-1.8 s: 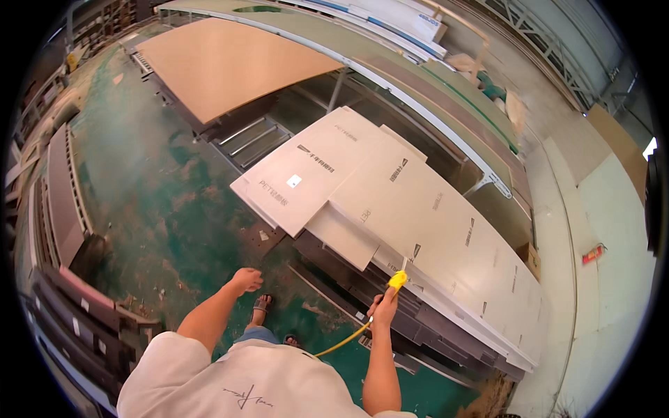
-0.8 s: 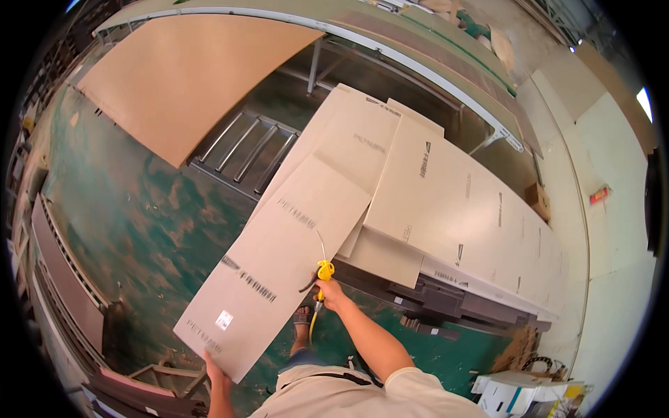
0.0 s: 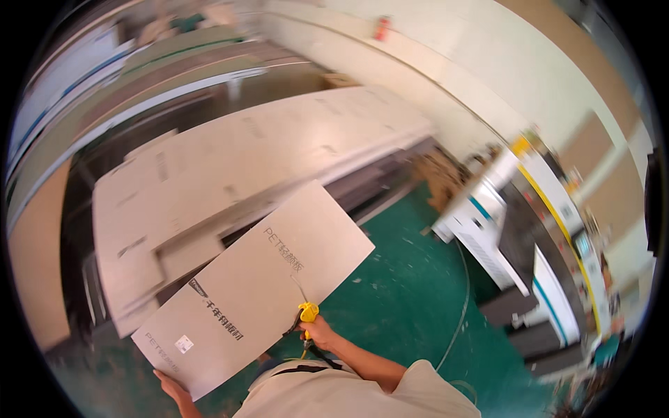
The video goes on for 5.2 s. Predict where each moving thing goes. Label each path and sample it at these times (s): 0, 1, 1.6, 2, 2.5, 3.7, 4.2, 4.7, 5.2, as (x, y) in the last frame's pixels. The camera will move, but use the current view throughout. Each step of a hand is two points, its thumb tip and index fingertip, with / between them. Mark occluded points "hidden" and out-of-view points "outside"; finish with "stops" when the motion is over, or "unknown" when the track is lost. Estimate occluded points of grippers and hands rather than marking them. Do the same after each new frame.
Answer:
beige rectangular PET panel with white sticker: (249, 293) (511, 307) (491, 277) (523, 273) (542, 269) (520, 261) (533, 247) (523, 268) (511, 274)
yellow air blow gun with hose: (308, 312) (517, 350) (546, 316) (555, 343) (552, 328) (522, 254) (540, 282) (558, 301) (552, 305)
left hand: (156, 369)/(167, 367) (443, 260)/(428, 271) (467, 220)/(455, 227) (518, 275)/(519, 265) (539, 295)/(539, 288) (485, 219)/(474, 220) (504, 260)/(506, 249) (510, 273)/(516, 270) (505, 265)/(513, 261)
right hand: (299, 324)/(296, 320) (512, 351)/(510, 347) (543, 318)/(537, 320) (558, 346)/(550, 347) (554, 328)/(547, 331) (526, 253)/(522, 264) (546, 278)/(542, 287) (560, 300)/(557, 309) (556, 304)/(553, 311)

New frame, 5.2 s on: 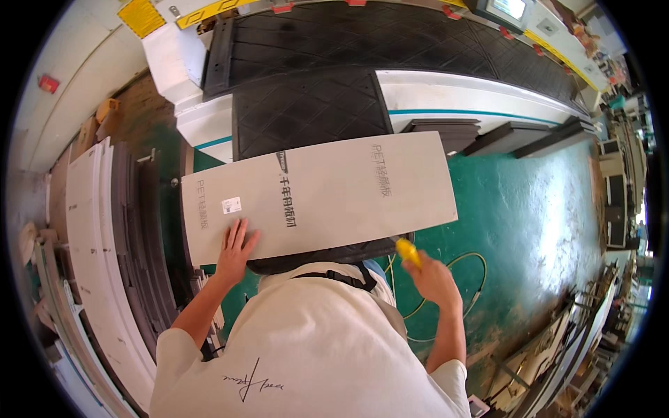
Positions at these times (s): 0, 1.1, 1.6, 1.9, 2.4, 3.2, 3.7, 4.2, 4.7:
beige rectangular PET panel with white sticker: (311, 199) (297, 144) (316, 143) (300, 145) (293, 146) (284, 150) (304, 178) (322, 197) (323, 196)
yellow air blow gun with hose: (407, 251) (380, 217) (425, 211) (438, 198) (473, 194) (293, 214) (339, 239) (439, 183) (236, 199)
left hand: (240, 254)/(257, 231) (324, 112)/(318, 93) (332, 116)/(323, 104) (384, 107)/(371, 107) (406, 112)/(401, 98) (162, 201)/(153, 188) (158, 240)/(163, 224) (209, 259)/(212, 233) (259, 259)/(259, 239)
right hand: (408, 259)/(419, 256) (368, 236)/(373, 224) (444, 209)/(435, 219) (445, 207)/(435, 214) (476, 201)/(463, 202) (296, 221)/(305, 227) (345, 254)/(356, 253) (422, 189)/(415, 199) (239, 225)/(237, 209)

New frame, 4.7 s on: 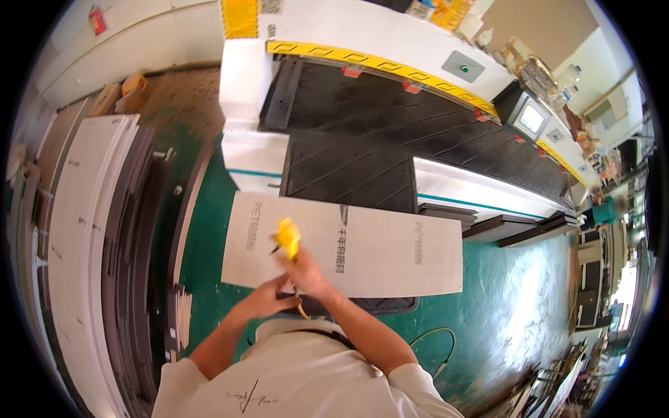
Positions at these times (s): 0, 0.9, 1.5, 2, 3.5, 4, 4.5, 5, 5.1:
beige rectangular PET panel with white sticker: (345, 249) (345, 249) (345, 249) (356, 258) (372, 259) (368, 258) stops
yellow air blow gun with hose: (286, 237) (246, 281) (239, 268) (356, 233) (379, 215) (375, 211) stops
small metal scraper blade: hidden (482, 46) (484, 188) (466, 225) (458, 253) (457, 246) (457, 256) (460, 289) (451, 266)
left hand: (291, 297)/(292, 279) (264, 292)/(252, 293) (256, 288)/(244, 288) (353, 248)/(354, 230) (372, 227)/(376, 214) (367, 227)/(368, 214) (363, 226)/(364, 213) (365, 226)/(367, 212) (367, 226)/(370, 212)
right hand: (284, 262)/(283, 246) (482, 61)/(485, 47) (482, 187)/(482, 187) (467, 230)/(464, 227) (469, 257)/(465, 253) (467, 254)/(463, 251) (468, 265)/(464, 259) (462, 294)/(463, 290) (451, 272)/(452, 268)

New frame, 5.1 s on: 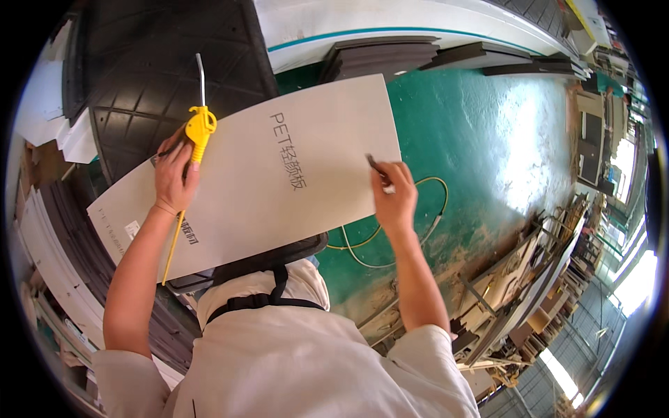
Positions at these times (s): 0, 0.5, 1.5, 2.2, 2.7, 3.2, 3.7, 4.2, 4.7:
beige rectangular PET panel with white sticker: (236, 183) (238, 191) (238, 196) (241, 197) (237, 196) (230, 190) (249, 181) (245, 191) (249, 192)
yellow air blow gun with hose: (200, 126) (205, 130) (205, 130) (207, 127) (207, 122) (80, 232) (116, 257) stops
small metal scraper blade: (373, 163) (422, 79) (392, 71) (275, 97) (337, 84) (391, 78) (144, 163) (372, 73) (262, 105)
left hand: (194, 162)/(193, 134) (197, 163)/(199, 135) (198, 164)/(199, 137) (201, 164)/(200, 138) (202, 158)/(199, 136) (98, 240)/(99, 225) (125, 255)/(133, 252) (125, 260)/(132, 260) (126, 260)/(133, 261)
right hand: (374, 173)/(376, 167) (411, 80)/(413, 79) (391, 80)/(395, 77) (283, 106)/(280, 100) (315, 94)/(316, 91) (382, 79)/(386, 79) (153, 161)/(153, 161) (376, 86)/(380, 80) (264, 106)/(267, 105)

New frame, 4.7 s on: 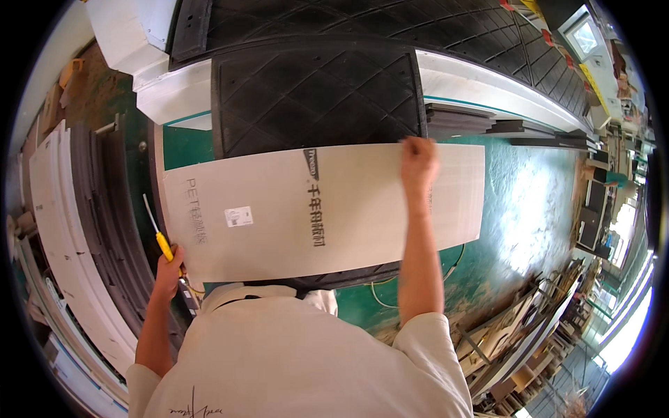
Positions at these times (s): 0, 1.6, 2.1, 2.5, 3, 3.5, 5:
beige rectangular PET panel with white sticker: (324, 212) (293, 215) (284, 223) (283, 218) (284, 220) (290, 220) (273, 229)
yellow air blow gun with hose: (164, 246) (184, 236) (187, 235) (187, 238) (188, 242) (196, 239) (194, 277)
small metal scraper blade: (402, 141) hidden (299, 146) hidden hidden hidden (166, 162)
left hand: (181, 247)/(186, 251) (196, 243)/(201, 243) (197, 243)/(203, 245) (197, 241)/(203, 245) (200, 245)/(206, 251) (204, 246)/(210, 250) (202, 269)/(207, 267)
right hand: (404, 142)/(406, 142) (285, 150)/(286, 145) (296, 155)/(302, 152) (172, 173)/(174, 169) (158, 176)/(161, 172) (176, 171)/(179, 169) (171, 160)/(171, 161)

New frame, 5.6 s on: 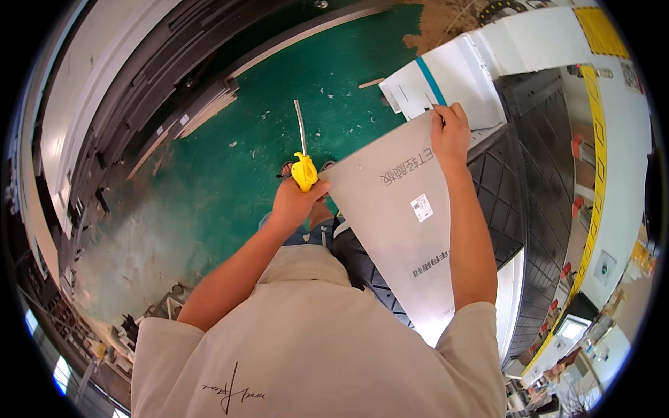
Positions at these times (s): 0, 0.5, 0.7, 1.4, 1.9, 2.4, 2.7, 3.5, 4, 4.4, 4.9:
yellow air blow gun with hose: (304, 171) (297, 177) (294, 183) (201, 182) (197, 230) (221, 259) (247, 163) (395, 110) (387, 111) (385, 109) (381, 105)
small metal scraper blade: (431, 109) (417, 110) (400, 121) (333, 165) (457, 90) (290, 182) (340, 155) hidden hidden hidden (369, 267)
left hand: (326, 185)/(321, 188) (323, 193)/(322, 181) (318, 203)/(318, 179) (222, 182)/(223, 175) (218, 229)/(218, 220) (243, 258)/(239, 248) (259, 182)/(247, 174) (369, 140)/(369, 129) (372, 155)/(363, 136) stops
right hand: (435, 112)/(434, 109) (423, 122)/(423, 124) (332, 171)/(332, 170) (336, 175)/(337, 172) (458, 97)/(460, 98) (308, 182)/(310, 184) (352, 160)/(347, 156) (335, 165)/(322, 160) (364, 209)/(353, 208) (336, 162)/(327, 156) (388, 264)/(379, 262)

